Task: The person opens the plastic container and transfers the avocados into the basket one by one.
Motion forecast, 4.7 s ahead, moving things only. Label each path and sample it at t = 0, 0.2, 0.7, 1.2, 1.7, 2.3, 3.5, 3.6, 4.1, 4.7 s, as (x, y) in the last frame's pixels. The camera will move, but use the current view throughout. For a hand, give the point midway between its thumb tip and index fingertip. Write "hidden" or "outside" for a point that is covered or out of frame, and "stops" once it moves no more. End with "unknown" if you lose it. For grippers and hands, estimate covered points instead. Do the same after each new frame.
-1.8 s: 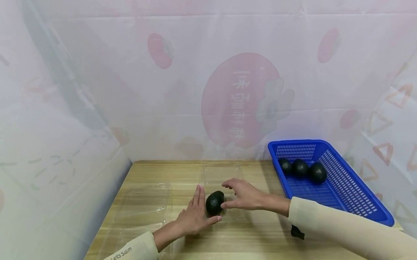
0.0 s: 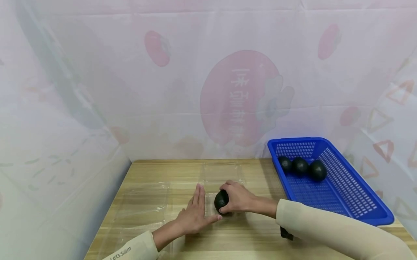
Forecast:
dark green avocado: (222, 201) (223, 202) (223, 202) (223, 202) (223, 201) (224, 200) (235, 191) (237, 191) (245, 186) (259, 180)
right hand: (215, 200) (216, 200) (215, 203) (214, 204) (214, 204) (214, 202) (223, 194) (225, 193) (233, 188) (246, 182)

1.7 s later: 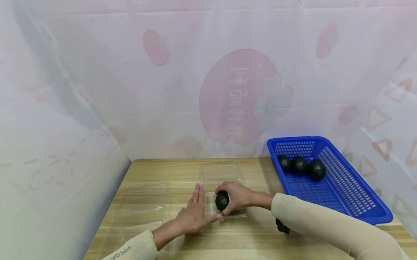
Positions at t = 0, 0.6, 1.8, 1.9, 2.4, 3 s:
dark green avocado: (223, 200) (224, 199) (234, 190) (237, 190) (244, 184) (258, 179)
right hand: (213, 203) (214, 201) (223, 193) (225, 192) (232, 187) (245, 180)

